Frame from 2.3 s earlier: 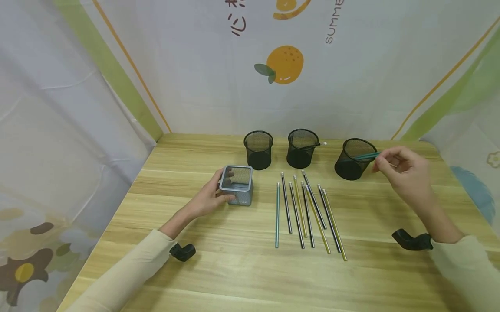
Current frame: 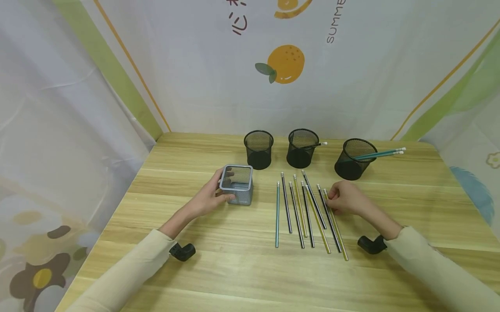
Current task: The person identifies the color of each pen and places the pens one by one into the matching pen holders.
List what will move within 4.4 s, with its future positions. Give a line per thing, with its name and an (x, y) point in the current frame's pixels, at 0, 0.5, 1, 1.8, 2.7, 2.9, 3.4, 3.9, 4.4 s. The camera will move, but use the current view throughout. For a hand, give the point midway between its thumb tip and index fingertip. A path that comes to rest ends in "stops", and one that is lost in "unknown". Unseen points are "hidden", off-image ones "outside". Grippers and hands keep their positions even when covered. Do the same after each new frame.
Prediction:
yellow pencil: (336, 224) (340, 225) (344, 226) (347, 218) (339, 202) (338, 198) (329, 189) (318, 177) (309, 167)
right hand: (326, 203) (327, 205) (331, 205) (333, 195) (331, 179) (330, 177) (323, 170) (316, 163) (311, 154)

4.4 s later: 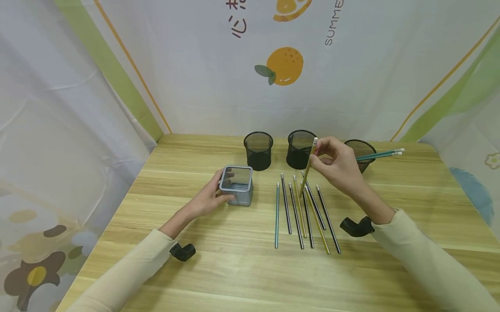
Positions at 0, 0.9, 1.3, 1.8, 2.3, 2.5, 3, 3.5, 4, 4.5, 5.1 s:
yellow pencil: (308, 167) (292, 144) (286, 132) (277, 129) (271, 138) (268, 141) stops
right hand: (310, 155) (296, 134) (289, 123) (281, 121) (275, 130) (274, 132) (278, 139) (283, 151) (290, 161) (304, 167) (315, 173)

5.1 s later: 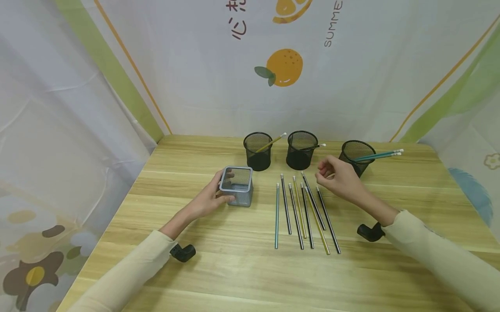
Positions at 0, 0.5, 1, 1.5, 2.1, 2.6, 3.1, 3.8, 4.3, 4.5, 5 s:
dark blue pencil: (328, 220) (328, 220) (328, 220) (330, 220) (335, 220) (338, 213) (337, 209) (336, 199) (333, 191) (331, 186) (325, 175)
right hand: (315, 173) (319, 185) (319, 196) (319, 200) (321, 201) (323, 195) (322, 192) (326, 181) (326, 173) (326, 169) (324, 161)

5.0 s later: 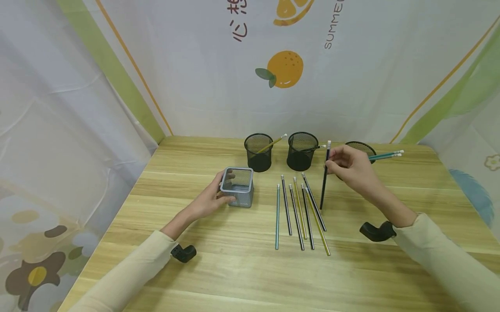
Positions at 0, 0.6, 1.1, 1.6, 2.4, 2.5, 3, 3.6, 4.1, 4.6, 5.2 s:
dark blue pencil: (325, 175) (323, 167) (320, 163) (314, 160) (298, 153) (294, 154) (277, 155) (263, 168) (252, 179) stops
right hand: (324, 161) (325, 155) (324, 153) (319, 150) (304, 143) (300, 144) (284, 147) (267, 162) (269, 162) (283, 162) (301, 166)

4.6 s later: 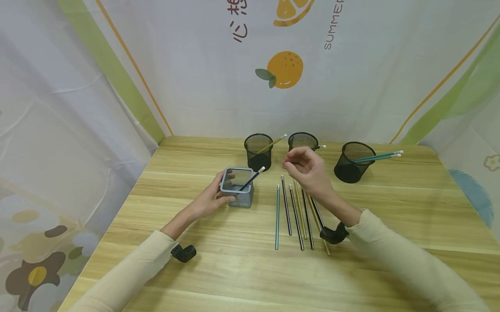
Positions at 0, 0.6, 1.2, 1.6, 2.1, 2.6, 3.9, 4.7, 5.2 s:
right hand: (283, 162) (301, 166) (304, 176) (308, 176) (307, 180) (304, 183) (305, 186) stops

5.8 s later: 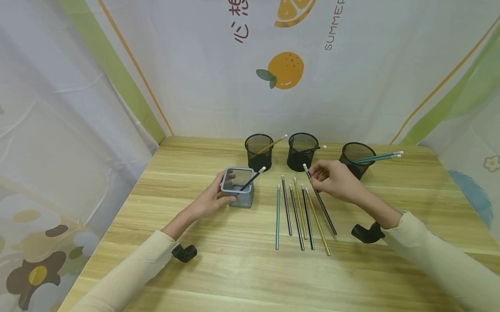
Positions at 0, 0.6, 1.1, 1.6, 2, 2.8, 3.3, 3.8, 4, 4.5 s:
dark blue pencil: (320, 199) (309, 184) (301, 170) (297, 152) (299, 144) (280, 143) (272, 151) (264, 161) (262, 163) (252, 174)
right hand: (308, 180) (301, 166) (299, 155) (303, 140) (306, 132) (287, 132) (278, 141) (272, 149) (270, 153) (266, 155)

